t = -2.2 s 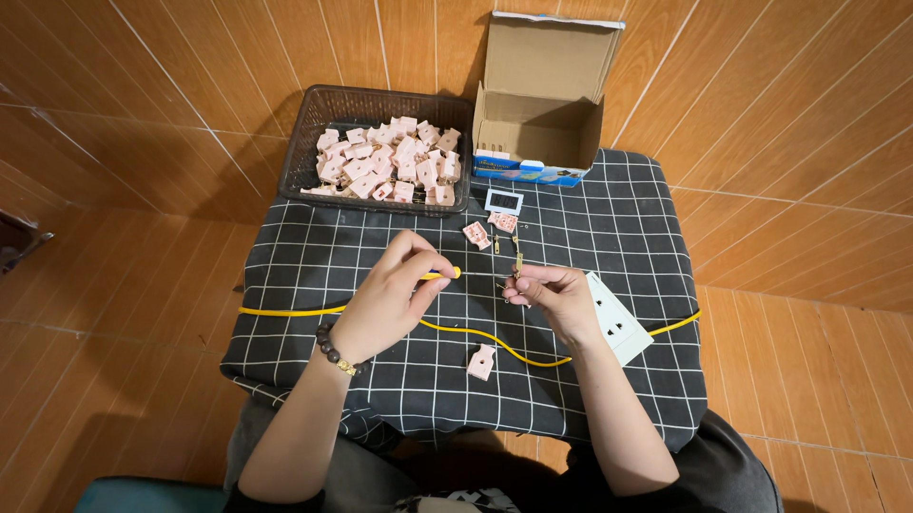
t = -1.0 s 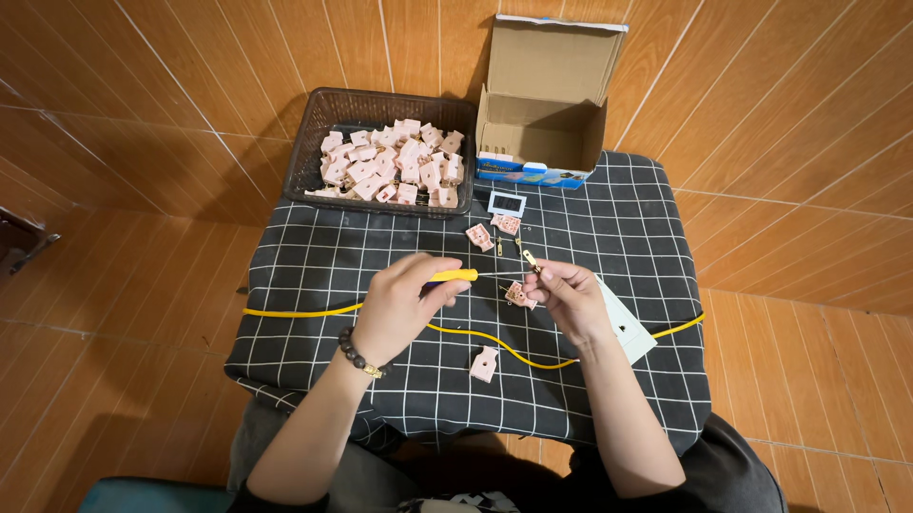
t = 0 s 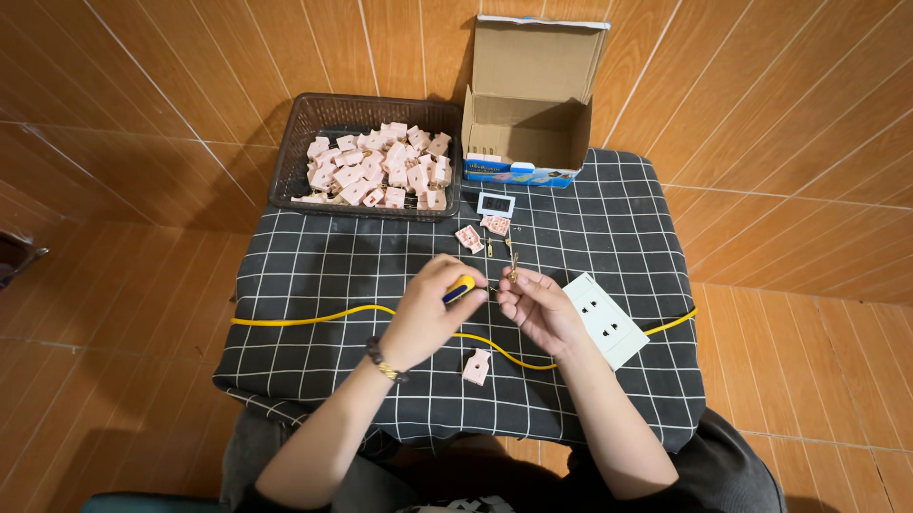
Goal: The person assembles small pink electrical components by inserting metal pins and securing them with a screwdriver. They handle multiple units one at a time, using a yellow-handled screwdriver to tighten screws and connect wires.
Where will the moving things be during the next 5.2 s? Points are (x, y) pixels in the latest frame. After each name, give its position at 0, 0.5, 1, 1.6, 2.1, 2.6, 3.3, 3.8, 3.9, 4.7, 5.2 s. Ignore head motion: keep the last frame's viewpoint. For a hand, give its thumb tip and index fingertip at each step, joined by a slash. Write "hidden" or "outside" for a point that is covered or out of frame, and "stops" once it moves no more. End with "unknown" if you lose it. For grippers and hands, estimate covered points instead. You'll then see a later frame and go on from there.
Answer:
yellow-handled screwdriver: (466, 285) (481, 309) (440, 287) (450, 306) (457, 303) (448, 296) (453, 290) (445, 296) (444, 296) (417, 281) (421, 286)
brass plug pin: (514, 266) (499, 276) (517, 279) (523, 287) (520, 288) (512, 288) (530, 271) (527, 272) (524, 272) (501, 309) hidden
left hand: (480, 289)/(480, 282) (498, 304)/(499, 287) (467, 289)/(461, 278) (449, 318)/(450, 301) (452, 321)/(455, 303) (453, 309)/(440, 298) (454, 297)/(441, 259) (456, 292)/(450, 271) (456, 290)/(451, 289) (443, 303)/(429, 280) (446, 314)/(434, 295)
right hand: (520, 279)/(502, 267) (503, 288)/(488, 283) (520, 280)/(509, 274) (529, 279)/(518, 278) (528, 281)/(516, 282) (518, 282)/(511, 279) (532, 270)/(527, 264) (531, 270)/(527, 265) (530, 271)/(524, 266) (506, 307)/(503, 300) (509, 301)/(512, 278)

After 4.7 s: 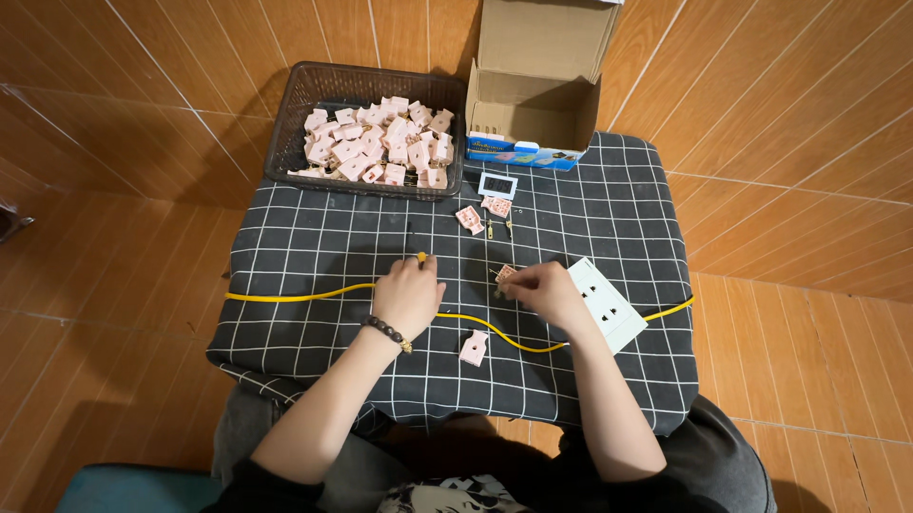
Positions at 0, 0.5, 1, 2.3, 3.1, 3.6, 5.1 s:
open pink plug housing: (506, 275) (508, 275) (501, 276) (494, 274) (495, 276) (509, 261) (526, 263)
left hand: (442, 283)/(429, 259) (445, 295)/(434, 275) (471, 280)/(478, 272) (468, 271)/(474, 271) (462, 273)/(472, 274) (463, 260)/(468, 245) (480, 277)/(491, 273)
right hand: (506, 288)/(503, 281) (509, 282)/(513, 260) (500, 292)/(502, 266) (484, 299)/(486, 262) (485, 300)/(488, 264) (512, 263)/(511, 252) (522, 256)/(523, 249)

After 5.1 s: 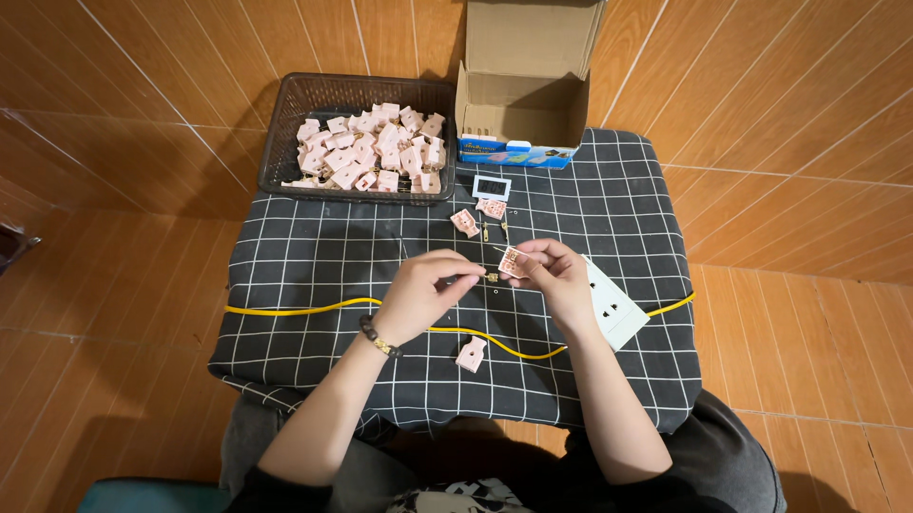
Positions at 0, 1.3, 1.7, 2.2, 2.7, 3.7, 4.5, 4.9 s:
brass plug pin: (486, 276) (485, 274) (494, 269) (513, 241) (543, 225) (516, 236) (508, 248) (512, 249)
open pink plug housing: (516, 262) (499, 273) (506, 267) (523, 251) (555, 236) (521, 254) (512, 269) (512, 271)
yellow electrical cable: (375, 301) (375, 301) (375, 301) (375, 301) (398, 314) (358, 283) (342, 266) (352, 268)
left hand: (474, 278)/(486, 274) (472, 274)/(483, 269) (467, 275)/(473, 260) (360, 272)/(365, 270) (550, 361)/(550, 345) (483, 290)/(494, 278) (477, 277)/(478, 274) (496, 295)/(492, 291)
right hand: (517, 255)/(518, 248) (497, 282)/(497, 258) (499, 272)/(501, 253) (538, 245)/(524, 238) (570, 236)/(560, 222) (534, 254)/(532, 229) (528, 273)/(532, 247) (528, 278)/(548, 243)

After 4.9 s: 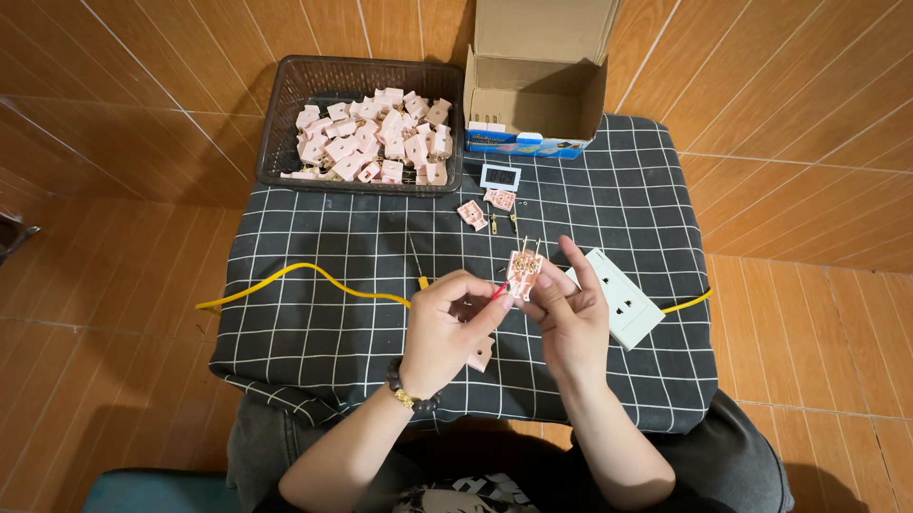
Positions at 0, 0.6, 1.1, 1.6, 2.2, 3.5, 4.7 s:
yellow electrical cable: (357, 294) (362, 298) (369, 296) (374, 300) (375, 315) (385, 331) (396, 311)
left hand: (508, 301)/(503, 296) (519, 310)/(512, 312) (517, 307)/(510, 308) (519, 313)/(514, 311) (517, 296)/(510, 289) (523, 308)/(510, 308) (534, 322)/(517, 301)
right hand: (541, 280)/(562, 242) (536, 287)/(570, 244) (537, 287)/(572, 246) (529, 287)/(571, 247) (536, 285)/(576, 248) (538, 283)/(575, 256) (533, 282)/(556, 255)

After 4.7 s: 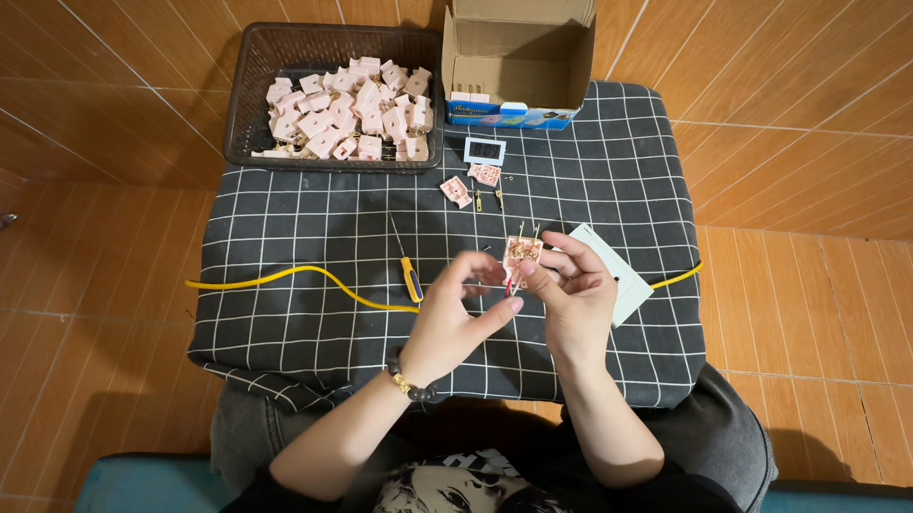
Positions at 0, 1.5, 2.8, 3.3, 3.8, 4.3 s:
brass plug pin: (519, 235) (482, 255) (476, 256) (475, 259) (472, 266) (477, 259)
open pink plug housing: (522, 256) (497, 268) (497, 267) (494, 276) (489, 278) (495, 274)
left hand: (521, 302)/(505, 281) (493, 287)/(496, 277) (490, 284)/(503, 280) (480, 280)/(493, 276) (479, 288)/(487, 291) (481, 280)/(486, 279)
right hand: (521, 262)/(545, 232) (497, 282)/(512, 271) (495, 284)/(505, 274) (492, 289)/(511, 294) (494, 293)/(523, 321) (497, 284)/(525, 321)

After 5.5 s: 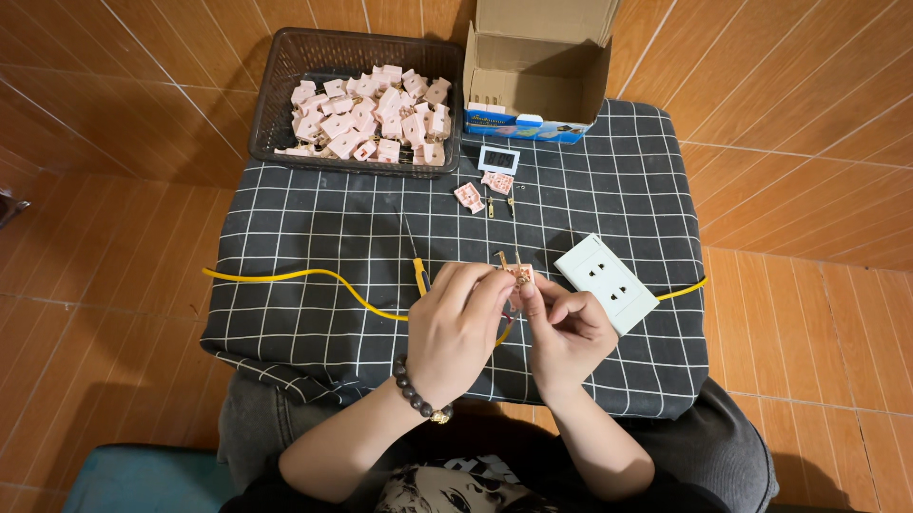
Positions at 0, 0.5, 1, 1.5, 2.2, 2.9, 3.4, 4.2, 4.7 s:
brass plug pin: (502, 261) (510, 263) (507, 262) (505, 264) (514, 256) (531, 249) (541, 244) (513, 257) (515, 257)
open pink plug housing: (519, 276) (525, 279) (526, 278) (524, 279) (525, 272) (536, 271) (543, 265) (522, 273) (524, 273)
yellow electrical cable: (364, 302) (369, 302) (369, 306) (370, 306) (368, 308) (369, 307) (373, 318) (373, 304) (372, 308)
left hand: (505, 285)/(511, 281) (522, 287)/(525, 286) (522, 288)/(525, 290) (522, 294)/(528, 295) (517, 289)/(530, 286) (537, 308)/(522, 289) (540, 313)/(539, 319) (522, 288)/(509, 254) (512, 284)/(510, 266)
right hand: (523, 284)/(545, 322) (531, 288)/(552, 329) (533, 285)/(554, 325) (533, 282)/(556, 322) (535, 282)/(558, 280) (548, 274)/(563, 261) (554, 272)/(567, 277) (528, 286)/(542, 296) (528, 285)/(544, 293)

